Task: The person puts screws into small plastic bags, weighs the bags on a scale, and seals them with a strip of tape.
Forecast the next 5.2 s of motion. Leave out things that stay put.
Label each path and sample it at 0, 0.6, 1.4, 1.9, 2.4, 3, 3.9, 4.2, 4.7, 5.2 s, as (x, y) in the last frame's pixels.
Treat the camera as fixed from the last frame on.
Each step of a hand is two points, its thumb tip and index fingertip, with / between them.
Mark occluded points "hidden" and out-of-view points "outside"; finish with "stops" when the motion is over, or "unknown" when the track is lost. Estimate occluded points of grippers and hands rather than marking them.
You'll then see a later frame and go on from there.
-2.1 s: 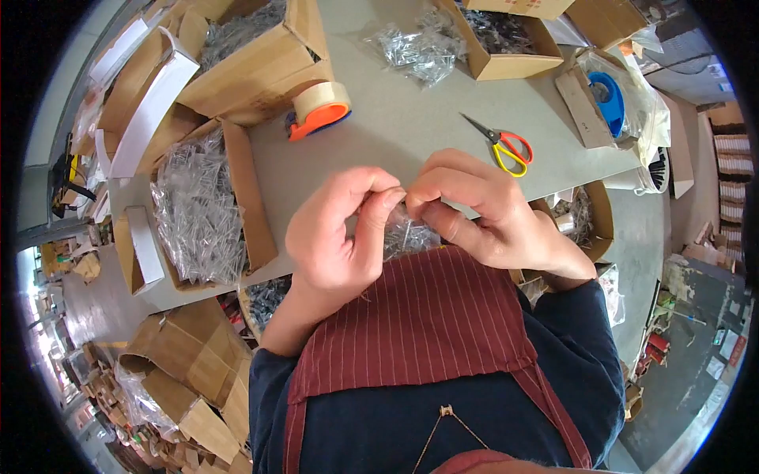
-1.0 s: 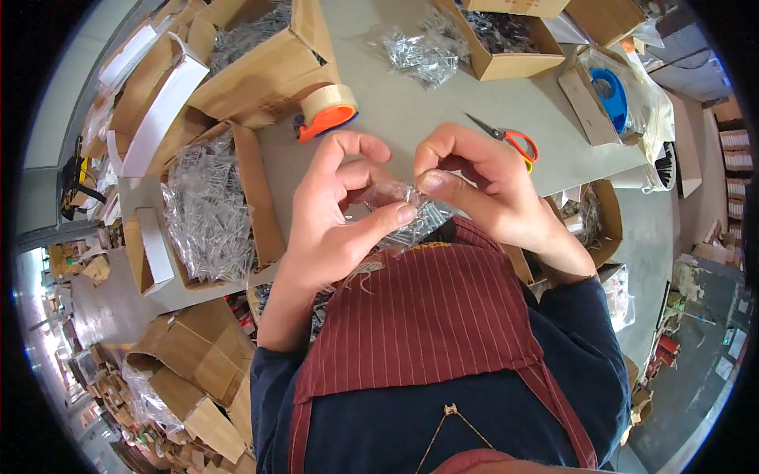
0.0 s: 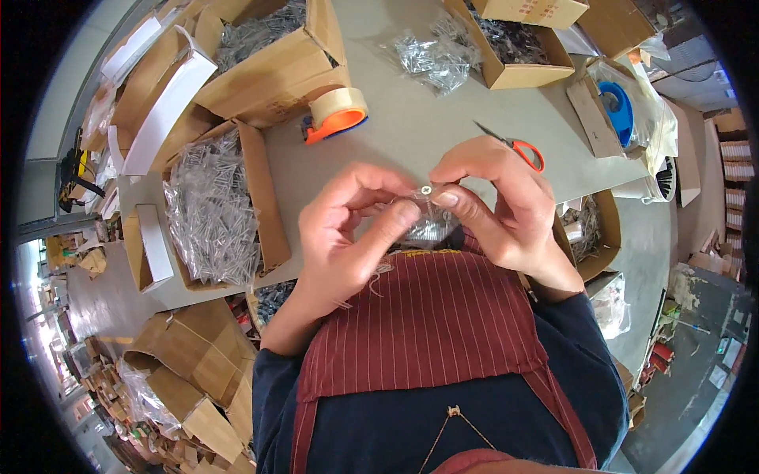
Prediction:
small clear plastic bag of screws: (427, 222) (419, 190) (407, 184) (399, 195) (417, 211) (417, 232) (414, 170) (429, 152) (434, 172) (435, 167)
left hand: (411, 209)/(404, 187) (403, 173)/(409, 171) (387, 158)/(385, 148) (392, 162)/(389, 154) (411, 182)/(405, 165) (400, 220)/(383, 150) (395, 154)/(400, 144) (407, 129)/(412, 121) (414, 138)/(415, 125) (424, 149)/(422, 141)
right hand: (441, 193)/(444, 179) (430, 171)/(422, 160) (436, 163)/(441, 147) (431, 171)/(420, 162) (438, 176)/(427, 175) (416, 192)/(403, 186) (443, 159)/(442, 158) (466, 131)/(470, 119) (456, 152)/(459, 129) (456, 160)/(462, 127)

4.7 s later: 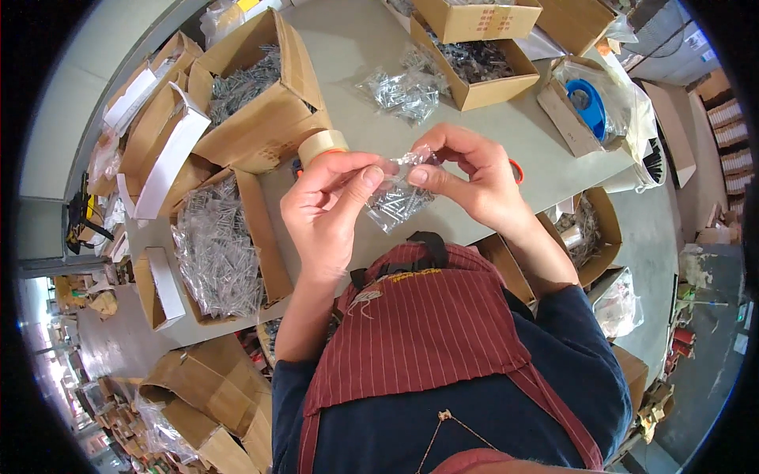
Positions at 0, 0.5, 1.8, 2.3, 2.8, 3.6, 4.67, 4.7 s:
small clear plastic bag of screws: (397, 198) (396, 194) (407, 213) (393, 216) (396, 181) (399, 187) (386, 192) (386, 192)
left hand: (375, 171)/(375, 160) (385, 179)/(380, 173) (383, 178)/(388, 177) (354, 171)/(368, 174) (389, 207)/(385, 181) (343, 188)/(380, 165) (359, 214)/(353, 176) (359, 215)/(351, 177)
right hand: (415, 178)/(417, 157) (415, 184)/(415, 155) (426, 149)/(414, 148) (425, 183)/(416, 179) (423, 126)/(405, 133) (416, 170)/(408, 138) (421, 166)/(417, 130) (422, 168)/(417, 130)

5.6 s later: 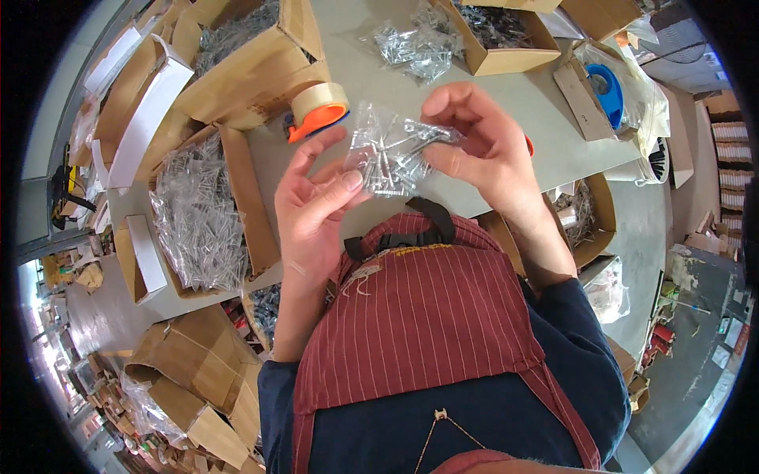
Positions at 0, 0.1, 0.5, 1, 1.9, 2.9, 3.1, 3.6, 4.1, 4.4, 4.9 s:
small clear plastic bag of screws: (393, 152) (404, 136) (371, 145) (366, 135) (369, 140) (379, 152) stops
left hand: (359, 176)/(346, 132) (352, 164)/(344, 128) (334, 178)/(365, 157) (341, 175)/(352, 133) (338, 166)/(352, 140) (360, 176)/(352, 145) (359, 178)/(351, 144) (369, 175)/(342, 132) (343, 168)/(323, 125) (336, 167)/(319, 124) (336, 166)/(325, 126)
right hand: (428, 161)/(423, 112) (435, 153)/(440, 107) (424, 200)/(423, 196) (415, 168)/(404, 149) (424, 139)/(418, 123) (416, 164)/(406, 144) (422, 156)/(416, 139) (409, 169)/(407, 120) (407, 170)/(408, 112) stops

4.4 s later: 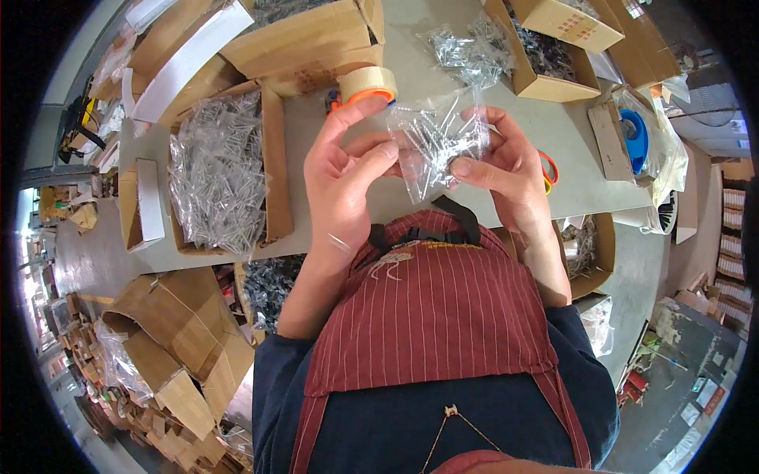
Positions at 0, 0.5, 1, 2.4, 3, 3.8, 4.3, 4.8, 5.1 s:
small clear plastic bag of screws: (436, 142) (439, 143) (437, 139) (408, 134) (419, 143) (407, 106) (396, 108) (418, 128) (436, 130)
left hand: (394, 147)/(383, 102) (394, 146)/(386, 106) (432, 165)/(406, 114) (401, 151)/(380, 118) (425, 169)/(402, 123) (404, 167)/(407, 126) (392, 149)/(393, 123) (411, 170)/(415, 143) (403, 158)/(407, 125)
right hand: (458, 165)/(466, 115) (455, 167)/(464, 117) (456, 170)/(460, 113) (452, 169)/(456, 112) (455, 166)/(454, 115) (444, 164)/(441, 147) (463, 167)/(457, 142) (463, 132)/(454, 107) (476, 135)/(471, 106)

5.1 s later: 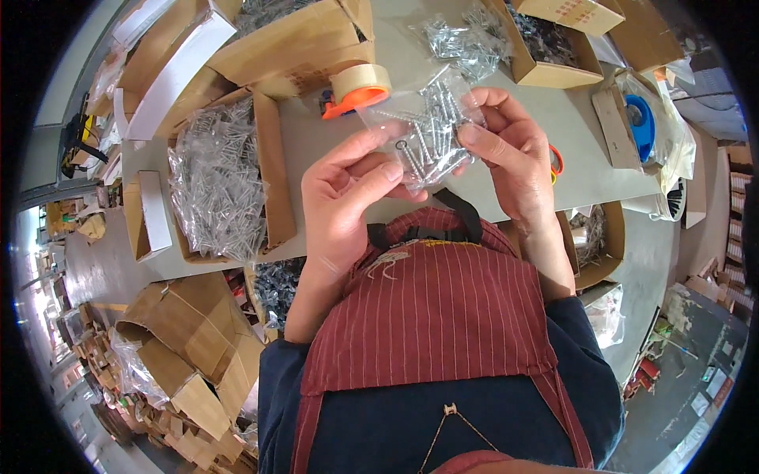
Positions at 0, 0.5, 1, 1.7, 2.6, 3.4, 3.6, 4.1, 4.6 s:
small clear plastic bag of screws: (427, 130) (432, 126) (428, 129) (415, 128) (419, 153) (424, 154) (424, 151) (438, 159) (428, 159)
left hand: (393, 163)/(397, 126) (386, 159)/(397, 126) (390, 155)/(392, 124) (402, 175)/(384, 121) (414, 165)/(385, 117) (408, 168)/(377, 113) (404, 164)/(376, 114) (430, 176)/(399, 120) (417, 169)/(386, 119)
right hand: (470, 133)/(463, 102) (478, 144)/(478, 102) (473, 155)/(472, 107) (464, 165)/(463, 107) (448, 170)/(456, 105) (461, 156)/(463, 100) (458, 158)/(465, 100) (450, 165)/(459, 104) (458, 157)/(467, 98)

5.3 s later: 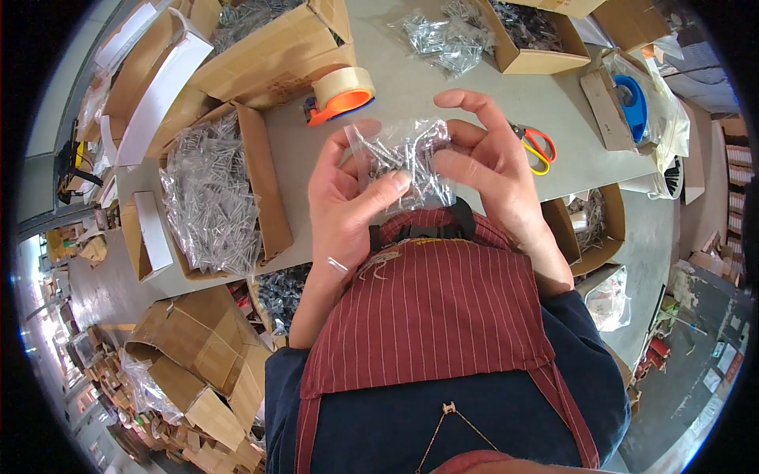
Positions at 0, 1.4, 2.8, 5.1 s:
small clear plastic bag of screws: (404, 162) (410, 159) (415, 161) (395, 147)
left hand: (405, 174)/(374, 126) (396, 179)/(368, 129) (385, 168)/(355, 123) (346, 168)/(324, 130)
right hand: (440, 160)/(442, 100) (443, 164)/(439, 98) (463, 137)/(459, 89) (473, 175)/(459, 88)

